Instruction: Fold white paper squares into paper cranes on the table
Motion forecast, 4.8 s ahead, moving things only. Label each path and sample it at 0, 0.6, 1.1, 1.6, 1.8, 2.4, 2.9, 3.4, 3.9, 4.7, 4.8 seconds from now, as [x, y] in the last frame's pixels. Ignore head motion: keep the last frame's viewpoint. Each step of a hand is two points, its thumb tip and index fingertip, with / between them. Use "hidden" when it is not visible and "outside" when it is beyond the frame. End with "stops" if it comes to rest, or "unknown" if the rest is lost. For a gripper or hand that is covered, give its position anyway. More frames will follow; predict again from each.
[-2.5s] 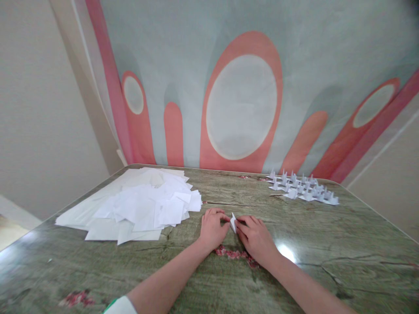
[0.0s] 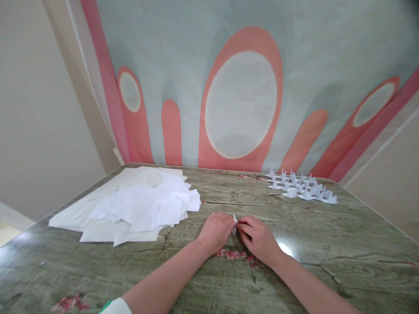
left hand: [236, 225]/[237, 227] [233, 225]/[235, 226] [233, 224]/[235, 225] [235, 223]/[237, 224] [236, 223]/[235, 219] [235, 219]/[235, 221] [235, 219]/[232, 215] [236, 221]/[234, 218] stops
right hand: [243, 231]/[235, 229] [241, 230]/[239, 229] [239, 228]/[241, 228] [240, 225]/[241, 218] [240, 224]/[241, 217] [241, 226]/[243, 225] [240, 226]/[240, 228] stops

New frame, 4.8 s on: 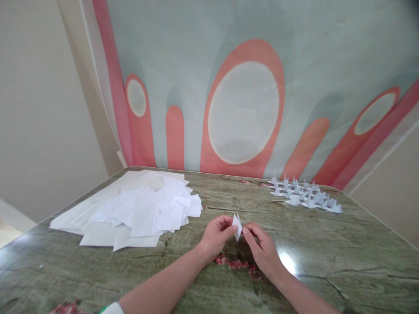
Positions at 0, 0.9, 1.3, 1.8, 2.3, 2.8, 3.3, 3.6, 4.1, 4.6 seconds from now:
left hand: [239, 228]/[237, 226] [240, 230]/[235, 223] [240, 231]/[237, 224] [239, 229]/[240, 224] [239, 230]/[237, 224] [240, 230]/[241, 232] [238, 229]/[237, 233] [238, 228]/[237, 232] [242, 233]/[241, 236] [240, 231]/[239, 235]
right hand: [246, 231]/[243, 239] [245, 232]/[244, 237] [244, 233]/[242, 237] [243, 232]/[242, 234] [242, 230]/[241, 234] [242, 232]/[243, 239] [239, 236]/[242, 245] [237, 240]/[241, 250] [236, 240]/[237, 248] [237, 241]/[242, 252]

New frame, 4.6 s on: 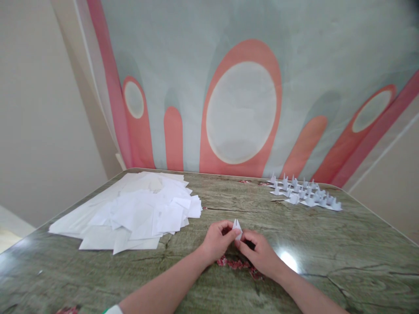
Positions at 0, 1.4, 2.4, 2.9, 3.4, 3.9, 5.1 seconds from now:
white folded paper crane: [237, 230] [242, 242] [239, 235] [237, 236] [237, 236] [236, 234] [236, 226]
left hand: [240, 232]/[239, 236] [245, 238]/[243, 246] [241, 229]/[244, 238] [241, 230]/[244, 236] [242, 231]/[244, 234] [241, 230]/[243, 232] [239, 226]/[239, 232]
right hand: [238, 241]/[243, 252] [247, 234]/[243, 222] [248, 231]/[245, 227] [247, 232]/[242, 230] [247, 231]/[244, 232] [246, 232]/[243, 232] [243, 235]/[241, 235]

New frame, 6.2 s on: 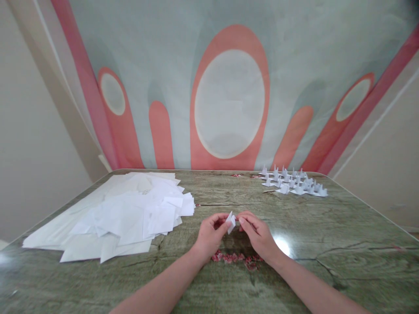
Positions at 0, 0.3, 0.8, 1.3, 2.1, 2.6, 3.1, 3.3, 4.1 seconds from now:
left hand: [233, 223]/[233, 219] [234, 225]/[233, 220] [231, 222]/[229, 218] [231, 222]/[227, 217] [227, 220]/[225, 215] [229, 233]/[232, 227] [233, 234]/[234, 233] [232, 236]/[233, 235] [232, 234]/[228, 236]
right hand: [242, 220]/[237, 225] [236, 226]/[235, 230] [234, 227]/[235, 233] [230, 232]/[235, 241] [240, 228]/[233, 229] [237, 230]/[234, 232] stops

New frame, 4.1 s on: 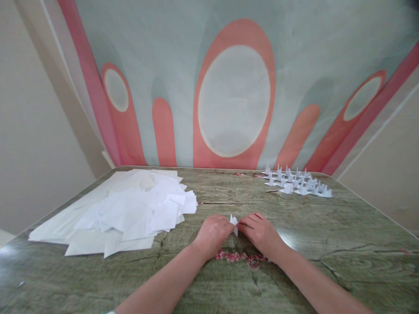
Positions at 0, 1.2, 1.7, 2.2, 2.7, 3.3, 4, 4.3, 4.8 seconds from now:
left hand: [234, 232]/[230, 234] [233, 227]/[234, 229] [234, 228]/[233, 228] [234, 226]/[231, 226] [232, 231]/[236, 225] [233, 243]/[237, 228] [233, 243]/[238, 228] stops
right hand: [241, 231]/[237, 230] [239, 225]/[238, 228] [238, 226]/[238, 229] [238, 224]/[239, 228] [238, 222]/[238, 228] [238, 223]/[237, 227] [236, 223]/[240, 225] [237, 223]/[240, 223] [251, 225]/[241, 222]

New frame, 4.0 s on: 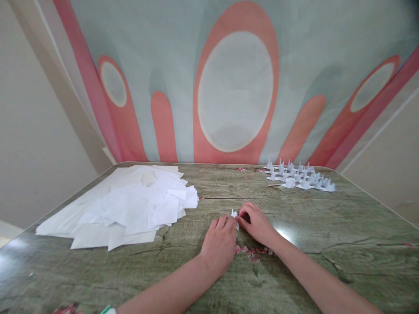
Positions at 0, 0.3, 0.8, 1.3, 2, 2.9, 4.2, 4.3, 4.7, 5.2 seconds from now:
left hand: [233, 237]/[238, 222] [236, 238]/[238, 223] [235, 239]/[239, 222] [237, 238]/[239, 224] [236, 235]/[239, 225] [234, 226]/[235, 223] [228, 214]/[229, 214] [230, 214]/[231, 213] [234, 216]/[230, 209] [236, 215]/[234, 211]
right hand: [237, 217]/[241, 219] [238, 217]/[241, 218] [252, 219]/[241, 216] [246, 227]/[237, 224] [251, 226]/[238, 220] [241, 227]/[236, 228] [239, 225]/[231, 220] [239, 224]/[231, 220] [241, 224]/[231, 216] [240, 219]/[240, 217]

